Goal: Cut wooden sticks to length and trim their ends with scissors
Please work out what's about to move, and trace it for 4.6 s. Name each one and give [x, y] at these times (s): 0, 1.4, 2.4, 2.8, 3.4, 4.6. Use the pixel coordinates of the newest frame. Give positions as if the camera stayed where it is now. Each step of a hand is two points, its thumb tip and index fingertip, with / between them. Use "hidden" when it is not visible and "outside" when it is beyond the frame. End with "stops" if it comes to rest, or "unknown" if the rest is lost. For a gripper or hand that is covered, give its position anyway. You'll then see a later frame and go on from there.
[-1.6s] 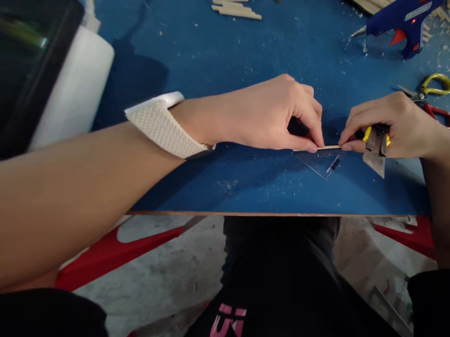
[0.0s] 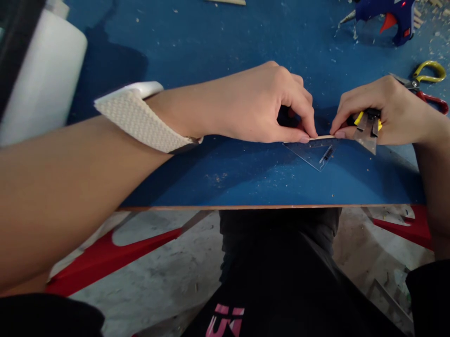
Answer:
left hand: [315, 136]/[312, 145] [319, 132]/[309, 141] [310, 128]/[311, 141] [311, 130]/[310, 140] [309, 129]/[311, 140] [312, 131]/[310, 141]
right hand: [336, 140]/[341, 139] [334, 136]/[339, 138] stops

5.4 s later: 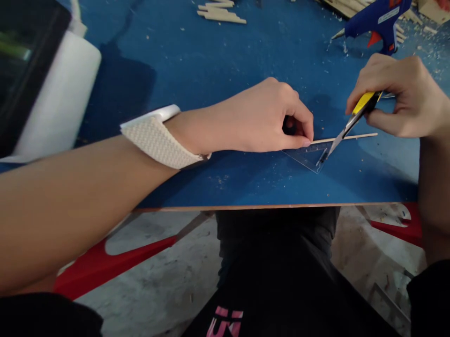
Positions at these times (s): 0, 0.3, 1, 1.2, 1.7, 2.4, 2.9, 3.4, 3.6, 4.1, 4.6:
yellow utility knife: [360, 110] [362, 104] [327, 94] [325, 93] [323, 95] [323, 97] [322, 98] [324, 97] [322, 99] [318, 102] [321, 97]
left hand: [311, 142]/[308, 149] [311, 142]/[308, 148] [307, 135]/[304, 153] [313, 129]/[310, 151] [311, 127]/[314, 152] [310, 131]/[317, 154] [312, 130]/[317, 151] [312, 132]/[322, 156] [311, 132]/[327, 152] [296, 139]/[331, 148] [306, 135]/[316, 154]
right hand: [367, 117]/[352, 119] [356, 114]/[355, 115] [321, 88]/[330, 101] [314, 89]/[327, 98] [311, 90]/[325, 100] [309, 90]/[324, 103] [309, 93]/[322, 102] [313, 88]/[324, 101] [308, 94]/[322, 103] [306, 101]/[319, 106] [306, 93]/[319, 105]

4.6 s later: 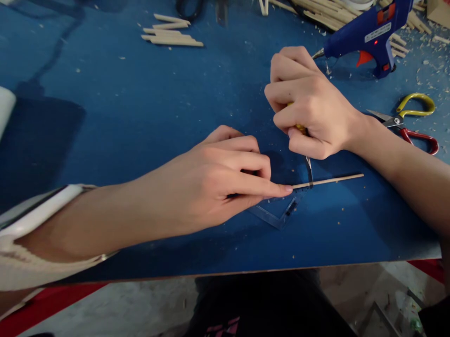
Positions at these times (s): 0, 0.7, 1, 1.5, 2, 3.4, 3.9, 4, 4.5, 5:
thin wooden stick: [297, 186] [297, 187] [298, 186] [297, 186] [297, 187] [289, 191] [287, 189] [288, 189] [282, 188] [280, 187]
yellow utility knife: [301, 128] [300, 135] [299, 137] [303, 134] [303, 134] [352, 239] [356, 220] [357, 221] stops
clear plastic triangle ruler: [276, 209] [276, 209] [276, 209] [276, 209] [276, 209] [304, 205] [304, 204] [304, 204] stops
left hand: [274, 182]/[292, 198] [272, 183]/[289, 195] [272, 185]/[290, 196] [271, 183]/[290, 195] [272, 186]/[291, 197] [259, 186]/[250, 209] [267, 185]/[273, 199] [266, 186]/[276, 200] [267, 180]/[270, 192] [264, 181]/[256, 198]
right hand: [281, 126]/[300, 136] [280, 127]/[298, 137] [281, 125]/[298, 136] [288, 122]/[302, 136] [288, 125]/[301, 137] [322, 210]/[342, 212] [321, 211]/[322, 204] [322, 210]/[314, 204] [322, 214]/[318, 206] [322, 215]/[321, 207]

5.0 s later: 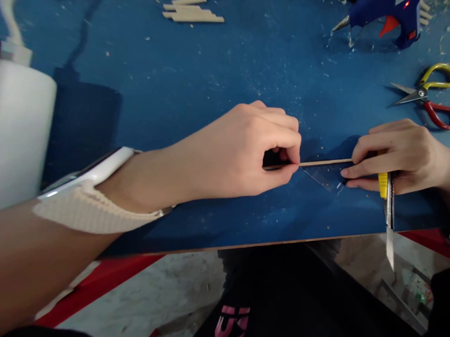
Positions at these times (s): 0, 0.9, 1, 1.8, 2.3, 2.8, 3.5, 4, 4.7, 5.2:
yellow utility knife: [386, 187] [384, 186] [385, 186] [384, 184] [382, 169] stops
right hand: [347, 187]/[345, 181] [347, 186]/[343, 180] [347, 185]/[344, 181] [347, 186]/[344, 179] [346, 165]/[347, 164] [350, 162]/[344, 167] stops

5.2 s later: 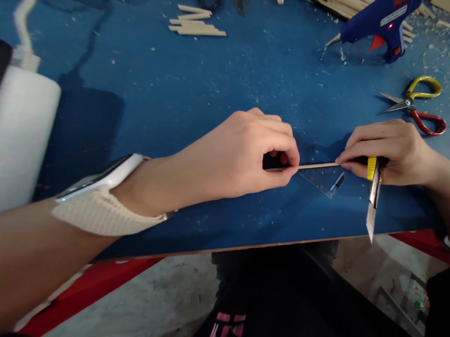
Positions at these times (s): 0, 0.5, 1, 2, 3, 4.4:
yellow utility knife: [375, 169] [373, 169] [372, 156] [323, 113] [328, 121] [328, 116]
left hand: [291, 160]/[289, 174] [293, 161]/[290, 174] [296, 161]/[293, 171] [296, 157]/[293, 179] [294, 153]/[289, 173] [300, 156]/[301, 178]
right hand: [343, 164]/[341, 171] [347, 164]/[340, 165] [357, 167]/[358, 158] [307, 104]/[323, 115] [326, 126]/[330, 118] [317, 115]/[336, 108]

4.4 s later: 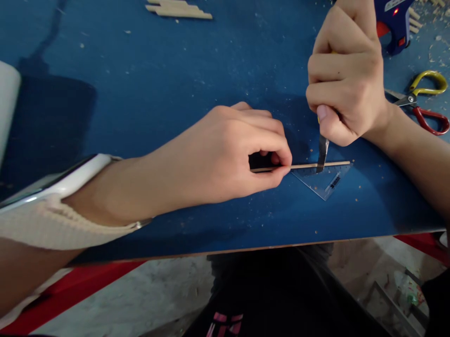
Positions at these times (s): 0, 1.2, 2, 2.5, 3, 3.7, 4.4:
yellow utility knife: [324, 112] [324, 106] [314, 105] [315, 107] [315, 106] [313, 109] [313, 101]
left hand: [293, 156]/[295, 178] [287, 154]/[278, 173] [282, 159]/[280, 177] [283, 157]/[282, 174] stops
right hand: [312, 112]/[334, 104] [308, 99]/[332, 105] [299, 97]/[316, 108] [301, 93]/[317, 106] [300, 94]/[319, 107] [298, 100]/[313, 108] [299, 94]/[315, 106]

